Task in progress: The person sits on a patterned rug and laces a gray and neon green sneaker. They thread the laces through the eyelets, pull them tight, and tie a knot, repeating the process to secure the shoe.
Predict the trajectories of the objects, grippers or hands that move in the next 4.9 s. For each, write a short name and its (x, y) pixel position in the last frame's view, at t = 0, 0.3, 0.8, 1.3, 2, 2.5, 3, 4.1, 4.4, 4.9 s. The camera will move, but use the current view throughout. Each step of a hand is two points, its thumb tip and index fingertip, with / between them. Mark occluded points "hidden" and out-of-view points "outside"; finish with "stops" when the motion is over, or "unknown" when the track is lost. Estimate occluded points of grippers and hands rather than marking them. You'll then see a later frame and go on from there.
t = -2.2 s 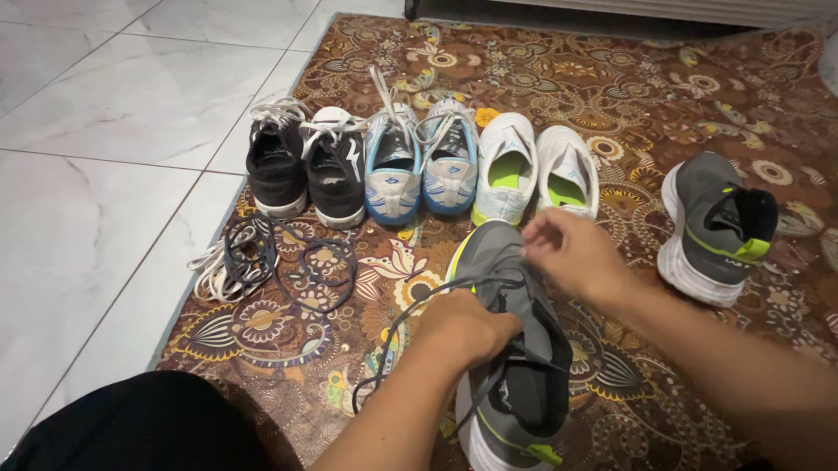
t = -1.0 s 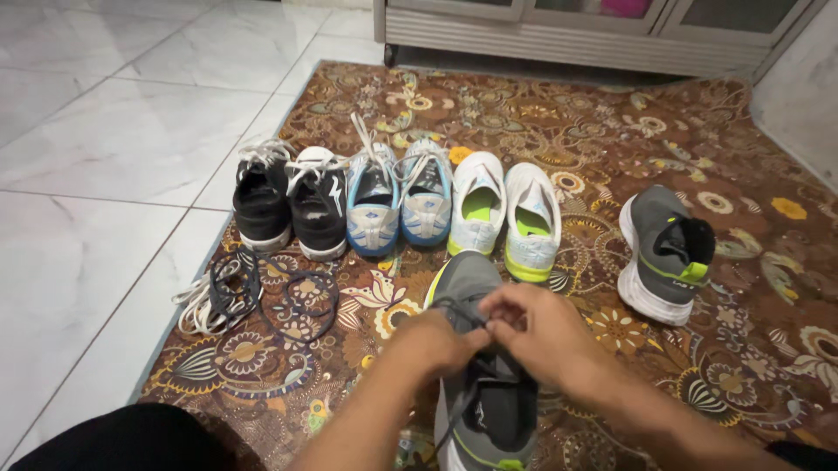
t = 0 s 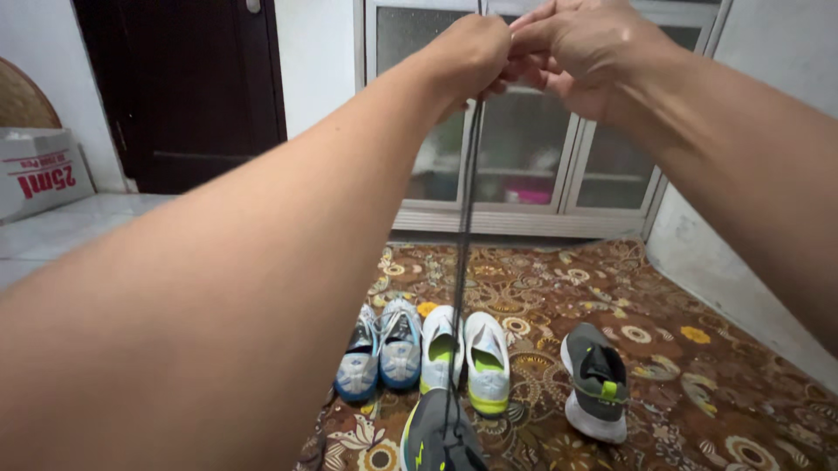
gray and neon green sneaker: (441, 442) (441, 442) (441, 442) (441, 442) (441, 442) (441, 415) (440, 429) (452, 462) (457, 462) outside
dark gray shoelace: (465, 229) (479, 228) (493, 230) (508, 256) (497, 429) outside outside outside outside outside
left hand: (505, 46)/(513, 72) (504, 61)/(490, 73) (495, 49)/(498, 53) (504, 88)/(510, 101) (389, 240)/(402, 249) (469, 434)/(457, 462) (479, 461)/outside (460, 442)/outside (469, 437)/(435, 443) (454, 457)/(457, 455)
right hand: (508, 33)/(514, 34) (518, 27)/(522, 24) (515, 59)/(527, 25) (502, 108)/(510, 89) (504, 418)/(485, 413) (484, 422)/(481, 416) (472, 404)/(476, 402) (459, 454)/(458, 442) (463, 442)/(467, 435) (472, 442)/(470, 449)

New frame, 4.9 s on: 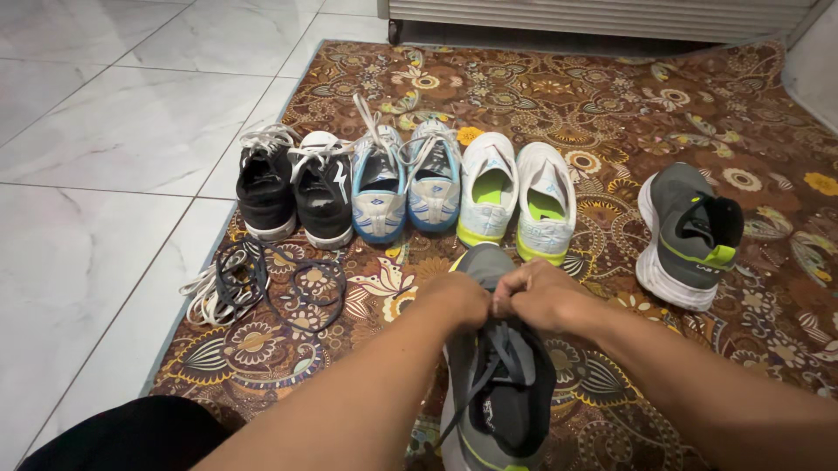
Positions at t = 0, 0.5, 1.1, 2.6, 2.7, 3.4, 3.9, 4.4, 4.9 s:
gray and neon green sneaker: (498, 360) (497, 366) (567, 429) (567, 429) (567, 429) (567, 429) (567, 429) (488, 406) (515, 399)
dark gray shoelace: (499, 343) (496, 345) (428, 263) outside outside (551, 90) (605, 314) (547, 333) (400, 281)
left hand: (475, 313)/(478, 309) (481, 300)/(469, 309) (481, 37)/(508, 97) unknown
right hand: (501, 302)/(497, 308) (505, 316)/(512, 318) (583, 136)/(548, 171) unknown

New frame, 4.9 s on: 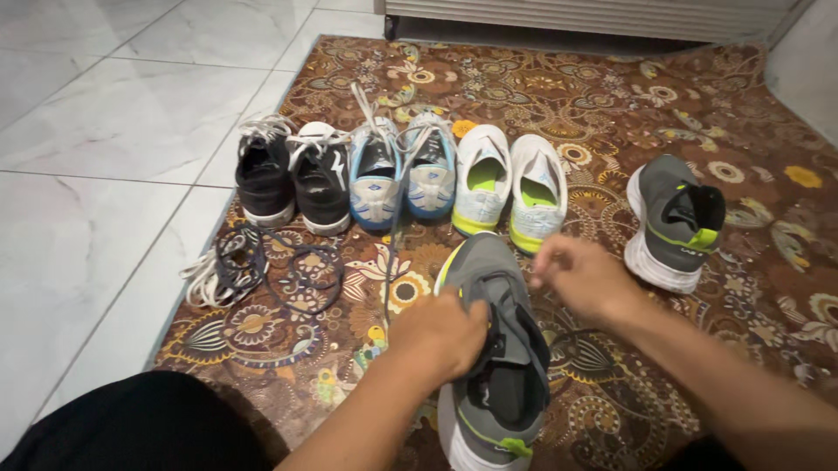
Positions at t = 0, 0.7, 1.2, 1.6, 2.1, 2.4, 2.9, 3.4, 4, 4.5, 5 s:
dark gray shoelace: (392, 268) (387, 288) (385, 289) (384, 289) (381, 289) (390, 286) (509, 321) (501, 334) (487, 187) (452, 167) (527, 280)
left hand: (481, 303)/(450, 308) (485, 309)/(481, 295) (476, 312)/(471, 307) (479, 310)/(474, 300) (493, 288)/(471, 289) (498, 296)/(484, 290) (502, 308)/(469, 286) (500, 294)/(473, 286) (458, 141)/(462, 150) (381, 214)/(388, 218) (486, 342)/(458, 308)
right hand: (539, 274)/(535, 274) (500, 327)/(516, 315) (505, 322)/(507, 313) (499, 336)/(502, 322) (505, 317)/(506, 301) (514, 300)/(527, 290) (518, 298)/(531, 297) (514, 296)/(526, 296) (543, 166)/(527, 164) outside outside

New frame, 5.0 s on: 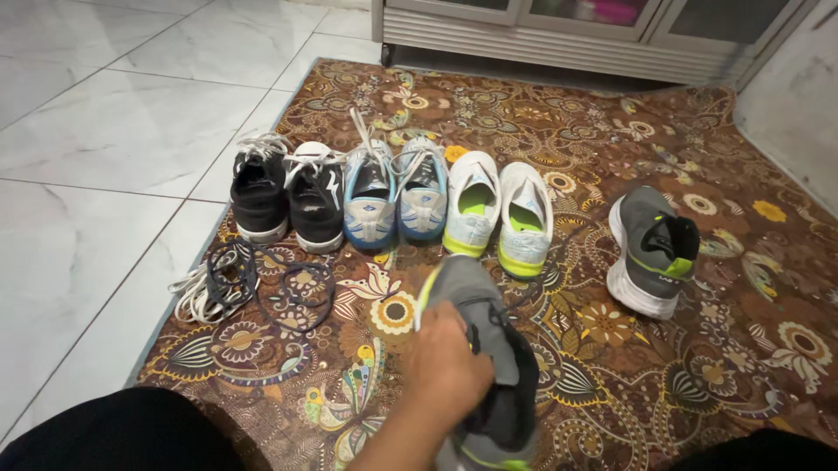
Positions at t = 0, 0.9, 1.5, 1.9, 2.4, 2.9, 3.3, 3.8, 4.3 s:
dark gray shoelace: (521, 301) (503, 220) (484, 300) (506, 299) (532, 339) (527, 343) (529, 345) (478, 319) (469, 330)
left hand: (481, 360)/(454, 326) (505, 181)/(511, 178) (468, 286)/(451, 292) (492, 341)/(445, 309) (489, 328)/(451, 307) (487, 324)/(460, 309) (477, 316)/(459, 312) (467, 316)/(456, 313) (527, 190)/(531, 206)
right hand: (716, 30)/(702, 33) (524, 187)/(526, 187) (630, 64)/(629, 64) (485, 280)/(485, 277) (474, 303)/(485, 302) (467, 297)/(474, 304) (491, 303)/(493, 301) (479, 319)/(482, 316) (488, 327)/(489, 324)

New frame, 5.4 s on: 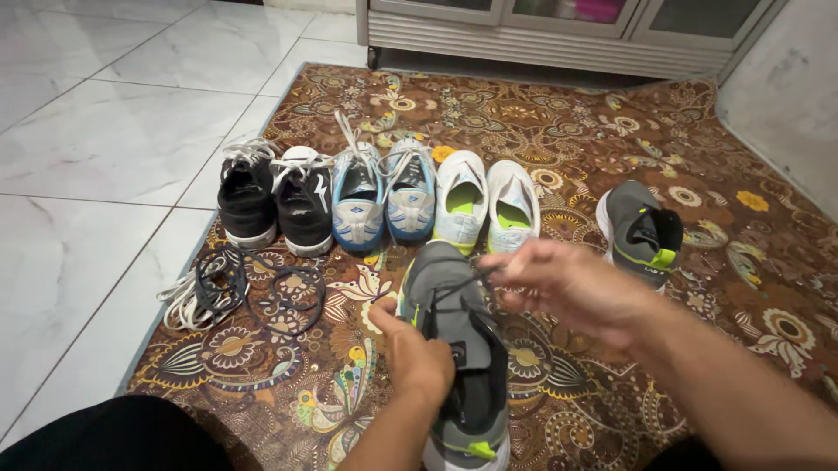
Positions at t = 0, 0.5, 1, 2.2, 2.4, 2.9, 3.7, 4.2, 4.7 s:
dark gray shoelace: (461, 284) (471, 302) (435, 281) (484, 369) (487, 378) (482, 364) (476, 362) (479, 368) (489, 371)
left hand: (432, 344)/(391, 301) (433, 338)/(408, 297) (442, 334)/(416, 302) (446, 339)/(414, 301) (452, 315)/(418, 293) (445, 294)/(426, 285) (417, 301)/(402, 311) (461, 337)/(415, 308) (452, 338)/(419, 303)
right hand: (508, 271)/(520, 277) (597, 246)/(603, 249) (449, 304)/(458, 302) (571, 296)/(578, 307) (476, 270)/(483, 280) (454, 286)/(455, 277) (442, 312)/(440, 305) (448, 318)/(449, 311) (455, 317)/(460, 317)

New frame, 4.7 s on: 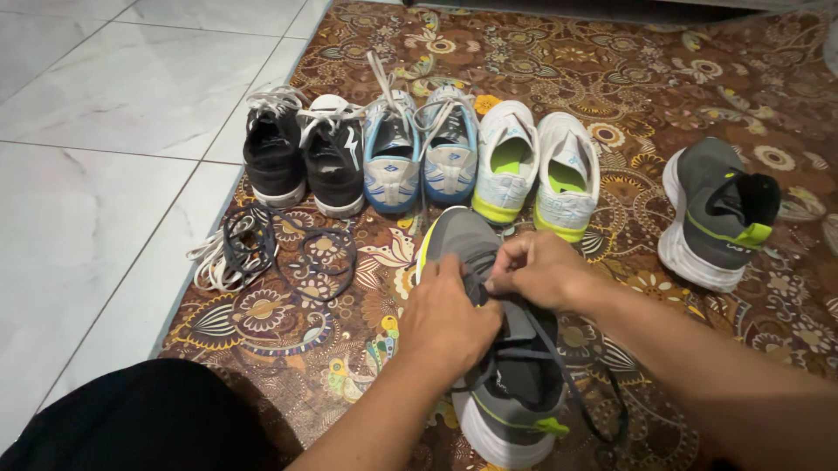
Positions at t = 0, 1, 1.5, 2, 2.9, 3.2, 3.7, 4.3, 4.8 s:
gray and neon green sneaker: (498, 335) (501, 333) (494, 336) (500, 331) (496, 333) (497, 334) (486, 334) (481, 334) (475, 330)
dark gray shoelace: (530, 343) (530, 342) (524, 344) (525, 342) (531, 340) (530, 337) (517, 345) (509, 343) (502, 339)
left hand: (495, 308)/(459, 269) (487, 263)/(480, 250) (472, 272)/(452, 258) (485, 263)/(474, 255) (487, 319)/(471, 274) (487, 315)/(476, 281) (474, 308)/(465, 277) (485, 272)/(460, 267) (458, 253)/(445, 256)
right hand: (495, 284)/(502, 285) (505, 281)/(506, 281) (497, 284)/(493, 282) (501, 280)/(498, 281) (498, 278)/(505, 275) (495, 291)/(494, 289) (487, 275)/(482, 259) (483, 257)/(485, 249) (484, 291)/(482, 274)

